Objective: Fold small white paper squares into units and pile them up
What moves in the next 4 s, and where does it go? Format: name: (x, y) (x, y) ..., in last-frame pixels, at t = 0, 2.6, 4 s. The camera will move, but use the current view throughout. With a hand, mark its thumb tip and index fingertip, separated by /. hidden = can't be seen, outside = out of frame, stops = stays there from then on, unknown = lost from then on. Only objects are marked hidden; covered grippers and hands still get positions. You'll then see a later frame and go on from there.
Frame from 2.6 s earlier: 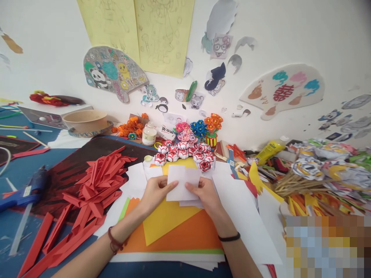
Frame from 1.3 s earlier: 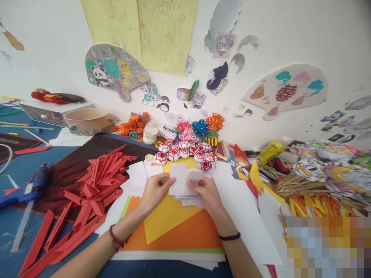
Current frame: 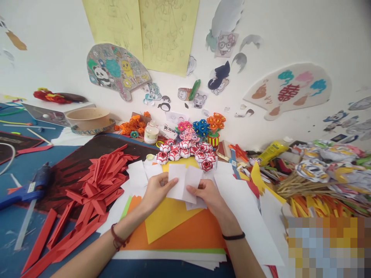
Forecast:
small white paper square: (184, 183) (186, 177) (155, 165)
left hand: (178, 179)/(177, 183) (179, 185)/(173, 188) (149, 168)/(146, 179)
right hand: (189, 187)/(186, 184) (189, 187)/(190, 185) (199, 176)/(195, 178)

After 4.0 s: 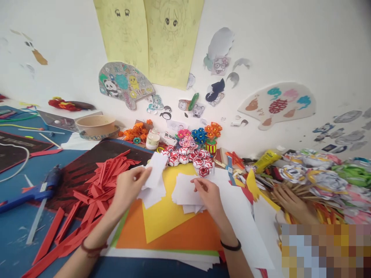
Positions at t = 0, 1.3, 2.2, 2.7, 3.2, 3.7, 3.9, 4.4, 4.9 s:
small white paper square: (189, 190) (185, 190) (182, 192) (179, 193) (177, 195) (175, 198) (174, 199) (178, 197) (179, 194)
left hand: (150, 172)/(147, 182) (175, 175)/(174, 179) (184, 186)/(184, 184) (182, 182)/(182, 186) (180, 181)/(180, 185) (176, 179)/(175, 183) (174, 178)/(172, 184) (176, 180)/(177, 187) (178, 183)/(175, 191)
right hand: (195, 180)/(192, 182) (195, 184)/(193, 186) (194, 181)/(187, 186) (189, 184)/(186, 190) (186, 186)/(184, 192) (185, 187)/(181, 193) (183, 188)/(180, 194) (187, 186)/(185, 194) (189, 184)/(187, 191)

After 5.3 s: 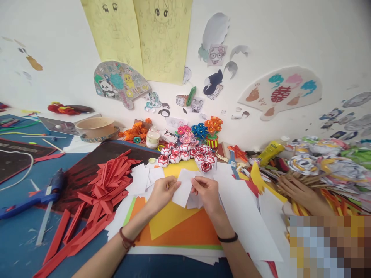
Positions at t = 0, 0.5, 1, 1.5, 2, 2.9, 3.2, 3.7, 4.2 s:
small white paper square: (184, 189) (187, 182) (187, 194) (186, 202) (192, 186) (165, 175) hidden hidden hidden
small white paper square: hidden hidden hidden hidden hidden (190, 183) (184, 182) (185, 184) (179, 211)
left hand: (181, 182)/(176, 191) (179, 181)/(177, 190) (182, 187)/(181, 193) (185, 189)/(182, 197) (182, 183)/(182, 188) (155, 165)/(155, 172) (172, 175)/(169, 184) (176, 181)/(175, 182) (180, 196)/(180, 203)
right hand: (193, 178)/(191, 185) (198, 176)/(196, 182) (192, 182)/(190, 183) (189, 183)/(196, 193) (203, 173)/(202, 179) (193, 188)/(194, 192) (192, 179)/(189, 181) (192, 180)/(192, 181) (184, 192)/(184, 195)

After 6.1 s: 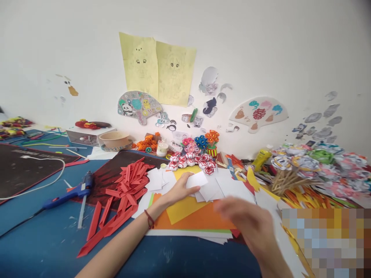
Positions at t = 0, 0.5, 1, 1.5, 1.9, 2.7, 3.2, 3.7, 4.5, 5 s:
small white paper square: (197, 181) (192, 177) (196, 186) (190, 183) (191, 184) (194, 182) (196, 178) (198, 178) (195, 180) (193, 194)
left hand: (199, 186)/(196, 176) (194, 180)/(198, 178) (193, 183)/(193, 194) (189, 180)/(183, 190) (192, 181)/(190, 190) (188, 177)/(186, 183) (190, 178)/(189, 182) (189, 179)/(187, 178) (193, 183)/(193, 181) (195, 183)/(195, 189)

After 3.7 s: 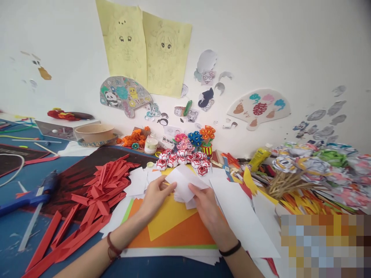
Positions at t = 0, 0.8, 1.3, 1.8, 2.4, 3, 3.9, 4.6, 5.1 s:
small white paper square: (186, 182) (183, 184) (179, 203) (196, 185) (186, 208) (166, 185) hidden hidden hidden
small white paper square: hidden hidden hidden hidden hidden hidden (179, 209) (189, 199) (185, 195)
left hand: (176, 183)/(174, 181) (179, 188)/(180, 185) (182, 189)/(181, 196) (176, 183)/(177, 189) (177, 186)/(177, 195) (163, 171)/(163, 177) (182, 194)/(181, 201) (178, 199)/(173, 205) (178, 190)/(180, 192)
right hand: (191, 184)/(187, 179) (186, 187)/(188, 181) (186, 187)/(184, 191) (208, 176)/(208, 178) (185, 194)/(185, 203) (191, 197)/(191, 207) (185, 188)/(183, 195) (196, 182)/(199, 193) (194, 182)/(193, 191)

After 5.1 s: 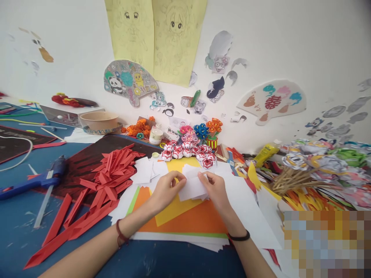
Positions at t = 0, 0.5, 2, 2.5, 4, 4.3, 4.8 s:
small white paper square: (192, 185) (194, 180) (193, 183) (189, 200) (179, 179) (185, 178) (186, 180)
left hand: (184, 180)/(186, 182) (186, 179)/(188, 185) (188, 183)/(188, 183) (186, 186)/(187, 192) (170, 163)/(168, 170) (182, 170)/(184, 173) (186, 178)/(182, 184)
right hand: (201, 173)/(200, 183) (197, 180)/(192, 166) (196, 178)/(198, 170) (198, 178)/(196, 182) (198, 177)/(195, 174) (186, 185)/(187, 172) (185, 186)/(184, 177)

